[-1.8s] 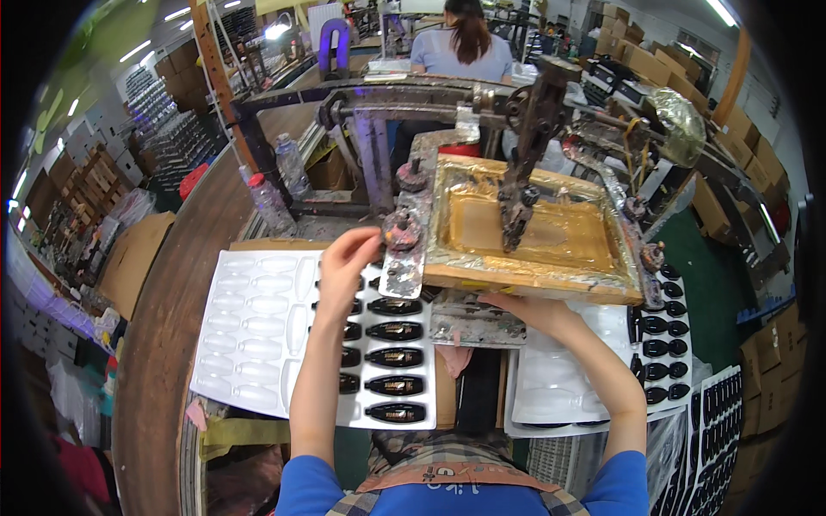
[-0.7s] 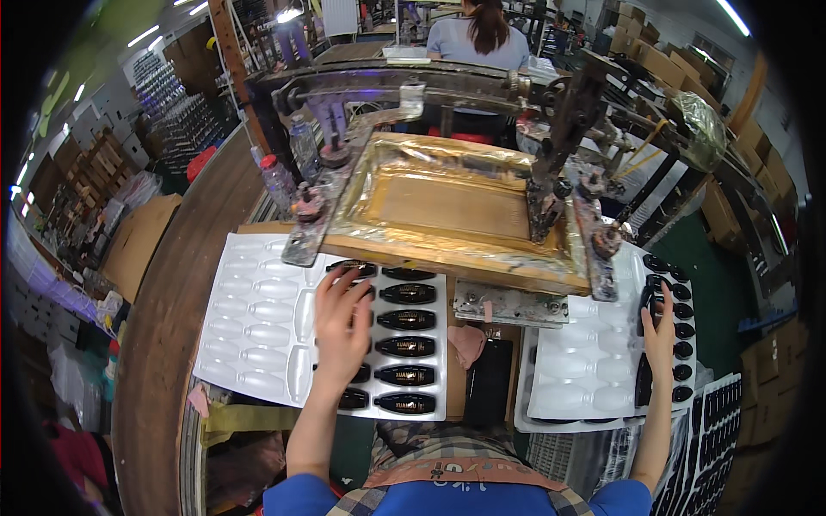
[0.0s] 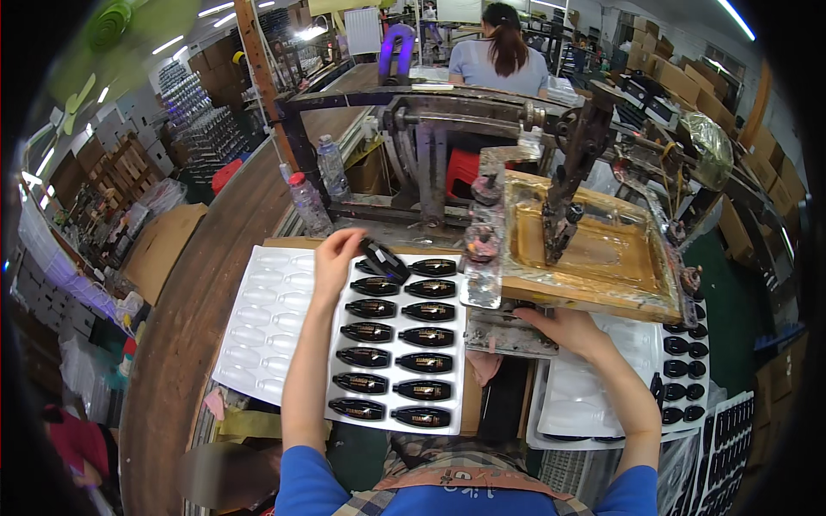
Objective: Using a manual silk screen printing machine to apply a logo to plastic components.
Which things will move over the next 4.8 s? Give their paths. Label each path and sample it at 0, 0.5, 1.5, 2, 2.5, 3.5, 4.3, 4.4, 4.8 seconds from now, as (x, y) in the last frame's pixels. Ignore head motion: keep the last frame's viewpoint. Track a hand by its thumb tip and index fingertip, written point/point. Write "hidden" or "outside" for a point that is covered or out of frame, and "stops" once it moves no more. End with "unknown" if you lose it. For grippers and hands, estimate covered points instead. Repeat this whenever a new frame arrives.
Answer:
black oval plastic shell: (385, 261) (327, 270) (341, 275) stops
black oval plastic shell: hidden hidden hidden (396, 263) (316, 324) (326, 322) stops
black oval plastic shell: (656, 386) (656, 386) (630, 334) hidden hidden hidden hidden hidden (343, 309)
black oval plastic shell: (671, 415) (671, 415) (671, 415) (671, 415) (671, 415) (671, 415) (670, 370) (646, 344) hidden
left hand: (359, 237)/(364, 233) (304, 273)/(305, 281) (447, 272)/(453, 257) (372, 249)/(372, 238) (309, 344)/(302, 337) (302, 422)/(301, 384) (446, 264)/(448, 251) (441, 252)/(443, 240) (307, 302)/(310, 296)
right hand: (521, 317)/(531, 290) (639, 351)/(653, 328) (624, 347)/(634, 318) (512, 317)/(526, 286) (595, 340)/(610, 307) (673, 363)/(683, 344) (664, 380)/(671, 363) (637, 361)/(650, 335) (515, 318)/(525, 293)

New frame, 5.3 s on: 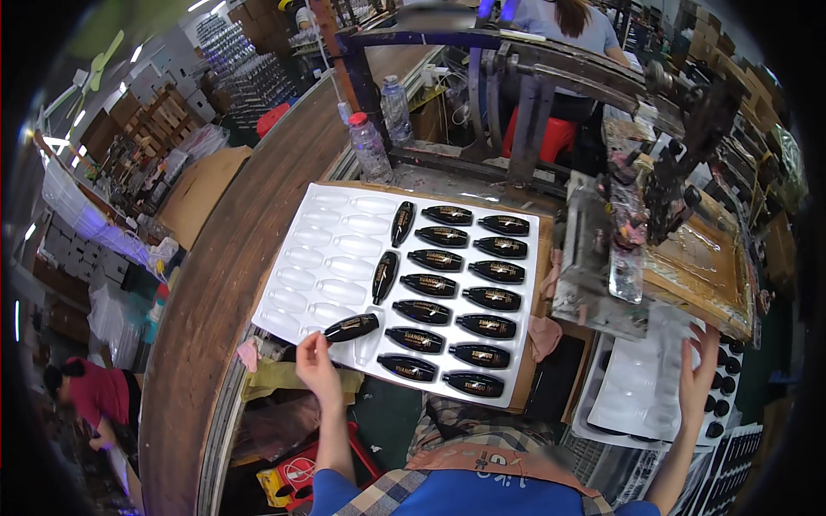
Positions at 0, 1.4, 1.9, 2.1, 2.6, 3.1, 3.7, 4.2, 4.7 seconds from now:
black oval plastic shell: (351, 328) hidden (368, 334) stops
black oval plastic shell: hidden (550, 189) (371, 195) (370, 200) stops
black oval plastic shell: (709, 404) hidden hidden hidden hidden (540, 186) (365, 222) stops
black oval plastic shell: (716, 381) (716, 381) (716, 381) (716, 381) (713, 357) hidden hidden hidden (435, 212)
black oval plastic shell: (727, 355) (727, 355) (727, 355) (727, 355) (727, 355) (727, 355) (715, 353) (704, 325) hidden
left hand: (320, 338)/(319, 334) (518, 181)/(523, 171) (344, 188)/(346, 182) (345, 197)/(345, 190) (448, 194)/(451, 182) (479, 172)/(487, 167) (343, 210)/(341, 216) (521, 207)/(521, 187) (405, 185)/(407, 182)
right hand: (687, 343)/(702, 318) (600, 297)/(616, 271) (692, 340)/(705, 326) (704, 368)/(724, 362) (710, 357)/(717, 343) (594, 298)/(606, 272) (710, 351)/(727, 349) (686, 339)/(699, 311) (609, 309)/(619, 282)

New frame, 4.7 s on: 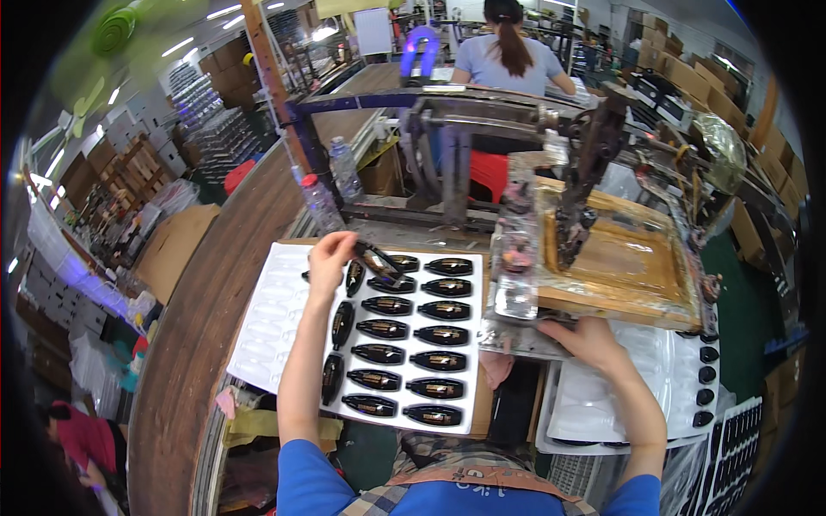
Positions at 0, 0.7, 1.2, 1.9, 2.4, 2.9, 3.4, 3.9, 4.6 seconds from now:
black oval plastic shell: (378, 262) (315, 300) stops
black oval plastic shell: (691, 326) (695, 327) hidden hidden hidden (365, 301) (299, 341) (306, 347) (306, 347)
black oval plastic shell: (688, 306) (688, 306) (688, 306) (666, 310) (647, 313) hidden hidden hidden (300, 338)
black oval plastic shell: (685, 286) (685, 286) (685, 286) (685, 286) (685, 286) (678, 285) (670, 283) (663, 282) hidden
left hand: (352, 239)/(354, 236) (359, 271)/(355, 260) (462, 240)/(466, 227) (289, 305)/(287, 312) (463, 265)/(466, 248) (339, 271)/(342, 269) (279, 326)/(278, 327) (480, 275)/(477, 258) (274, 321)/(278, 322)
right hand: (549, 329)/(560, 303) (696, 326)/(699, 318) (552, 320)/(561, 292) (676, 308)/(691, 292) (636, 322)/(649, 295) (557, 326)/(564, 301) (676, 285)/(687, 277) (661, 289)/(668, 273) (609, 328)/(617, 308)

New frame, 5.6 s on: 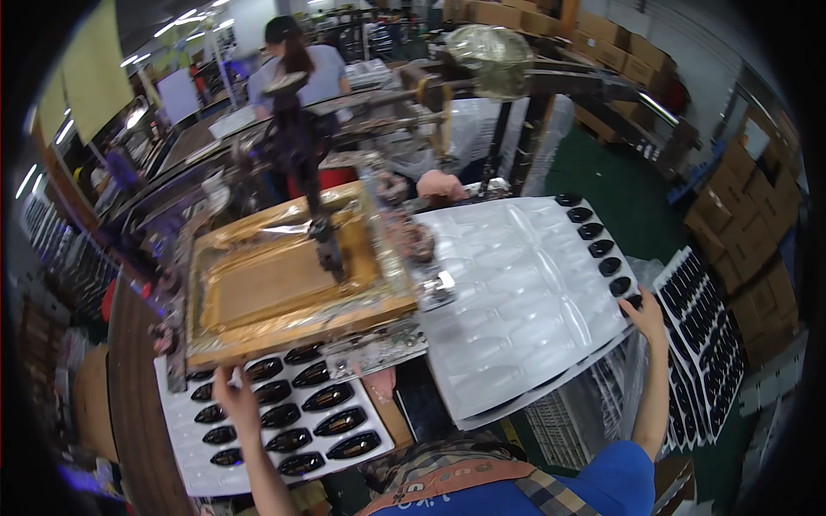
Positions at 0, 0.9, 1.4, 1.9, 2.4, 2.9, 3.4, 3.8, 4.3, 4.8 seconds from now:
black oval plastic shell: hidden (249, 375) (234, 477) stops
black oval plastic shell: (632, 303) hidden hidden hidden hidden hidden (210, 366) (161, 368) stops
black oval plastic shell: (619, 285) (619, 285) (619, 285) (619, 285) (619, 285) (619, 285) (619, 285) (621, 284) (622, 282) (493, 265)
left hand: (238, 369)/(234, 362) (218, 360)/(222, 355) (212, 478)/(219, 481) (202, 475)/(199, 475) (246, 380)/(242, 373) (292, 276)/(289, 260) (193, 343)/(191, 333) (151, 366)/(147, 365) (156, 366)/(150, 363) (271, 283)/(272, 271)
right hand: (624, 303)/(639, 290) (382, 331)/(384, 301) (496, 278)/(495, 261) (573, 184)/(579, 172) (559, 195)/(568, 193) (475, 292)/(470, 255) (381, 336)/(383, 300) (579, 253)/(591, 235) (617, 278)/(629, 264) (515, 282)/(509, 257)

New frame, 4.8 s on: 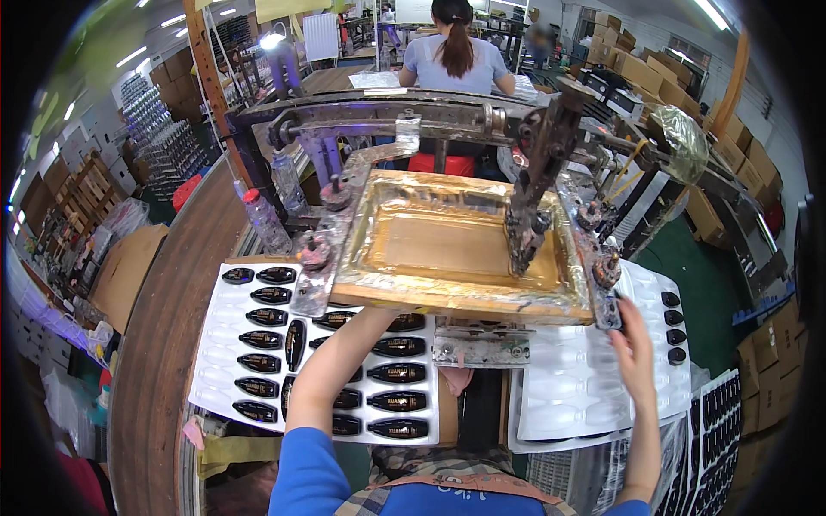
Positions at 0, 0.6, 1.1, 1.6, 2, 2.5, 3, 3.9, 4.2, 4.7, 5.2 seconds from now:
black oval plastic shell: hidden (283, 278) (235, 291) stops
black oval plastic shell: (616, 313) hidden hidden hidden hidden (248, 287) (236, 311) stops
black oval plastic shell: (676, 356) (676, 356) (676, 356) (678, 343) hidden hidden hidden (384, 281) (228, 318) (232, 330) (227, 331)
left hand: (400, 243)/(404, 232) (258, 260)/(262, 261) (218, 280)/(218, 294) (287, 256)/(288, 251) (428, 241)/(432, 236) (230, 268)/(233, 268) (213, 303)/(212, 308) (358, 245)/(358, 236) (204, 299)/(200, 299) (209, 313)/(208, 321) (398, 282)/(405, 267)
right hand: (617, 337)/(621, 313) (544, 337)/(553, 312) (677, 356)/(689, 349) (672, 351)/(679, 337) (550, 321)/(555, 299) (577, 329)/(585, 307) (678, 336)/(684, 332) (502, 326)/(509, 307) (613, 317)/(617, 302) (674, 319)/(685, 312) (674, 321)/(680, 311)

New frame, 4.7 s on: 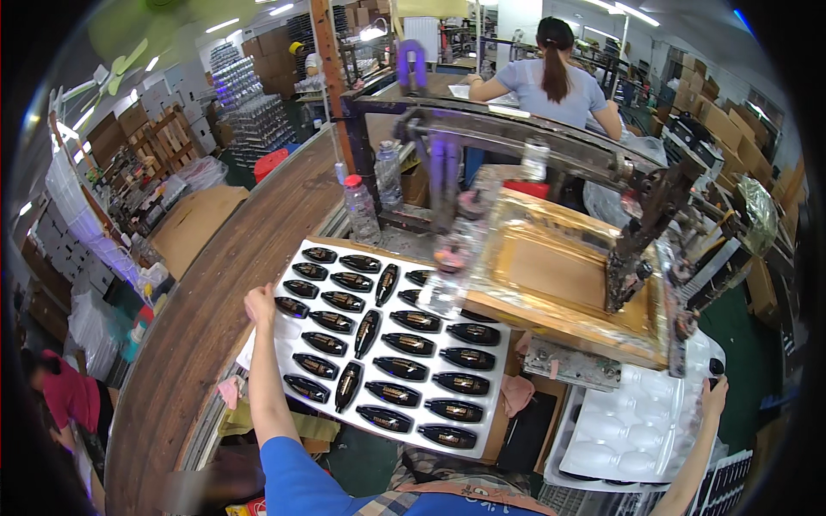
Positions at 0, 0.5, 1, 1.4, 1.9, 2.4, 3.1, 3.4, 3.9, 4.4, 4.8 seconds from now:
black oval plastic shell: hidden hidden hidden (348, 294) (280, 321) stops
black oval plastic shell: (712, 383) (714, 381) (676, 375) (581, 353) hidden hidden hidden hidden (261, 340) (272, 344) (277, 361)
left hand: (270, 286)/(268, 293) (480, 296)/(491, 282) (501, 264)/(511, 246) (320, 268)/(321, 258) (259, 308)/(259, 306) (275, 289)/(277, 281) (512, 288)/(518, 269) (493, 254)/(497, 236) (239, 324)/(239, 315) (246, 329)/(244, 326) (433, 300)/(437, 290)
right hand: (711, 381)/(722, 376) (710, 382)/(718, 374) (652, 375)/(657, 357) (566, 359)/(576, 343) (668, 376)/(674, 363) (718, 353)/(729, 350) (670, 374)/(685, 353) (593, 358)/(601, 335) (624, 371)/(636, 343) (656, 405)/(677, 376) (634, 431)/(653, 403)

